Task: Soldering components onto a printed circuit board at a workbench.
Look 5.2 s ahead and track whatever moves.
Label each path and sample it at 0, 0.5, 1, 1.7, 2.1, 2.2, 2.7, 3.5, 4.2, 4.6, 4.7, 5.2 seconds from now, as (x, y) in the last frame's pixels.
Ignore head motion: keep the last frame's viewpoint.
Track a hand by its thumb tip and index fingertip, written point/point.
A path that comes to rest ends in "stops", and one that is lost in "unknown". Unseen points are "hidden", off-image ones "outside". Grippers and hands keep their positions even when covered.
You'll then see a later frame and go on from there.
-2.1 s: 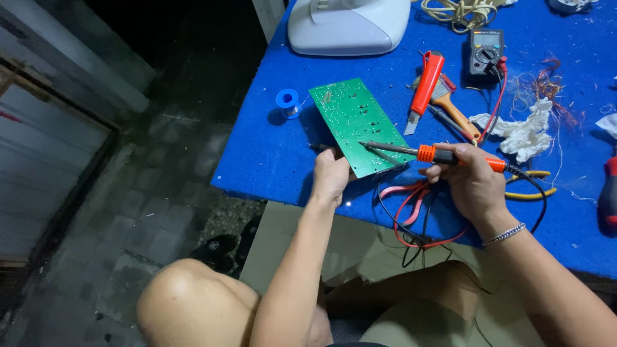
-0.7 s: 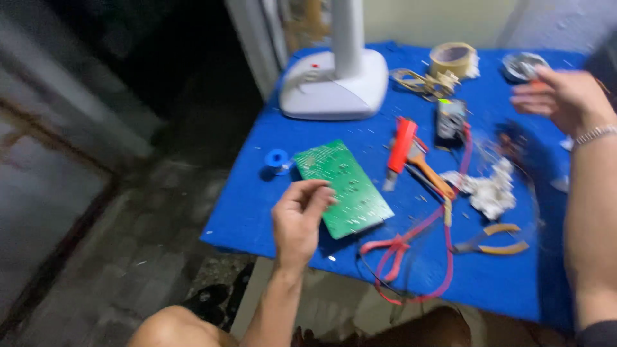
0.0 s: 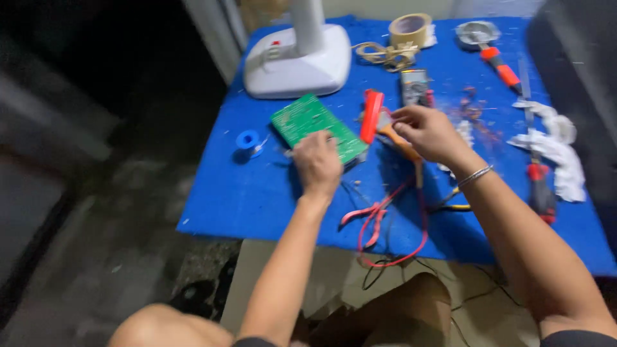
pink-handled long-nose pliers: (369, 216) (368, 217) (367, 219) (370, 194) (381, 154) (393, 115) (401, 113) (399, 109) (381, 122) stops
left hand: (335, 140)/(330, 138) (253, 180)/(253, 181) (262, 179)/(267, 184) (262, 180)/(264, 185) (263, 181)/(265, 187) (264, 182)/(265, 186) (310, 141)/(304, 135) (361, 107)/(360, 102) (362, 110)/(361, 105) (359, 110)/(360, 108) (359, 111)/(360, 109) (356, 109)/(353, 103)
right hand: (396, 125)/(394, 114) (301, 195)/(291, 174) (372, 215)/(375, 203) (362, 187)/(364, 176) (391, 125)/(397, 119) (414, 103)/(422, 96) (422, 107)/(422, 96) (397, 115)/(392, 128) (375, 131)/(389, 142) (369, 129)/(384, 143) (369, 130)/(385, 143) (372, 126)/(378, 139)

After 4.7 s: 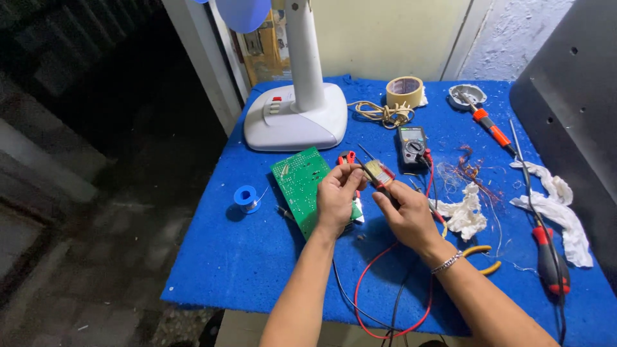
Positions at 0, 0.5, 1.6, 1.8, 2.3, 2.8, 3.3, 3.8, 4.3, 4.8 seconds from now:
pink-handled long-nose pliers: (380, 186) (383, 183) (382, 186) (382, 187) (385, 183) (384, 184) (397, 181) (383, 183) (380, 185) (404, 195)
left hand: (361, 171)/(361, 168) (359, 169)/(355, 163) (352, 167)/(358, 171) (352, 167)/(357, 172) (348, 165)/(352, 169) (352, 169)/(354, 173) (346, 165)/(350, 166) (354, 170)/(355, 168) (348, 170)/(350, 169) (339, 165)/(339, 167)
right hand: (373, 192)/(390, 206) (376, 188)/(382, 200) (375, 193)/(388, 201) (375, 194)/(390, 203) (378, 187)/(389, 193) (375, 189)/(390, 195) (385, 183)/(397, 193) (374, 188)/(388, 195) (373, 192)/(386, 198) (406, 174)/(412, 175)

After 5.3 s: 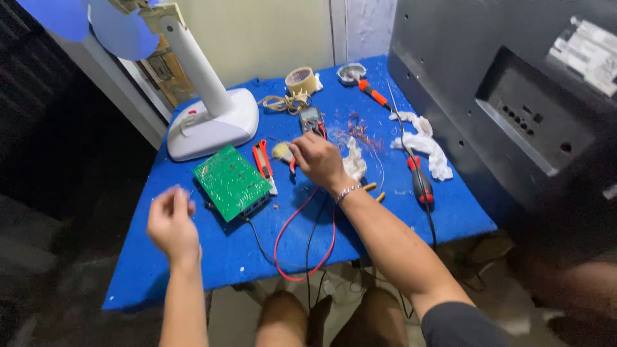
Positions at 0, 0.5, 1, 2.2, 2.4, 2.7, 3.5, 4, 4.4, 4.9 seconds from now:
pink-handled long-nose pliers: (294, 164) (297, 148) (289, 157) (288, 165) stops
short thin wire: hidden hidden hidden hidden hidden (320, 96) (262, 175) (257, 185) (236, 180) hidden
left hand: (181, 195)/(178, 194) (205, 226)/(203, 223) (216, 228)/(216, 224) (218, 230)/(217, 227) (215, 230)/(215, 227) (210, 228)/(210, 225) (211, 223)/(196, 211) (253, 189)/(254, 188) (234, 184)/(234, 181) (230, 186)/(231, 189)
right hand: (289, 148)/(291, 149) (285, 171)/(290, 167) (285, 176)/(287, 167) (327, 120)/(328, 118) (322, 116)/(324, 116) (329, 98)/(329, 102) (266, 185)/(262, 178) (265, 176)/(265, 172) (286, 177)/(282, 169) (340, 187)/(348, 191)

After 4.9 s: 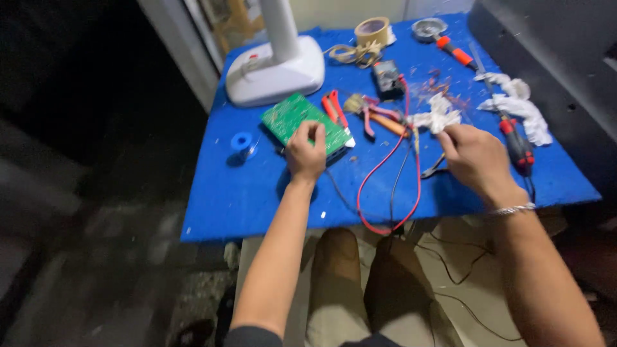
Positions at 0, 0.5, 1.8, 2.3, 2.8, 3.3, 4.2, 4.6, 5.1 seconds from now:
yellow-handled cutting pliers: (437, 168) (449, 177) (353, 114) (361, 116) (363, 116) (358, 129) (361, 115) stops
left hand: (320, 126)/(320, 129) (297, 134)/(303, 143) (332, 103)/(332, 104) (334, 111)/(334, 111) (336, 112)/(336, 112) (339, 106)/(339, 101) (334, 106)/(334, 102) (339, 108)/(339, 103) (334, 109)/(335, 107)
right hand: (440, 137)/(447, 143) (451, 175)/(451, 170) (350, 127)/(350, 121) (352, 124)/(354, 121) (355, 124)/(361, 127) (355, 125)/(357, 141) (354, 125)/(356, 122) (354, 124)/(366, 132) (353, 128)/(365, 136)

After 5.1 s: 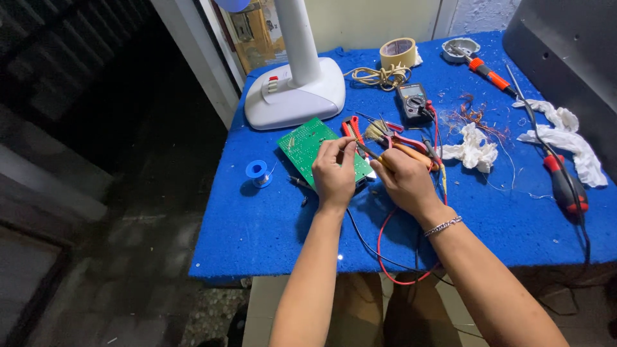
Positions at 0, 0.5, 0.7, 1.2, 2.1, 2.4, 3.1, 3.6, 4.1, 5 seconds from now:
yellow-handled cutting pliers: (378, 158) (378, 158) (378, 158) (380, 158) (413, 140) (401, 143) (356, 215) (451, 170) (464, 179) (464, 179)
short thin wire: (356, 141) (357, 141) (357, 141) (359, 143) (359, 145) (352, 166) (333, 223) (342, 212) (344, 186) (350, 164)
left hand: (352, 142)/(353, 139) (352, 141)/(353, 140) (353, 142)/(354, 141) (355, 143)/(357, 145) (356, 144)/(357, 145) (258, 170)/(258, 166) (331, 222)/(332, 217) (337, 217)/(342, 208) (344, 188)/(341, 182) (347, 165)/(346, 165)
right hand: (372, 161)/(386, 169) (374, 161)/(387, 169) (374, 161)/(386, 169) (374, 158)/(393, 169) (408, 139)/(415, 157) (400, 147)/(406, 160) (353, 238)/(377, 239) (433, 169)/(444, 162) (351, 191)/(349, 190) (363, 159)/(360, 157)

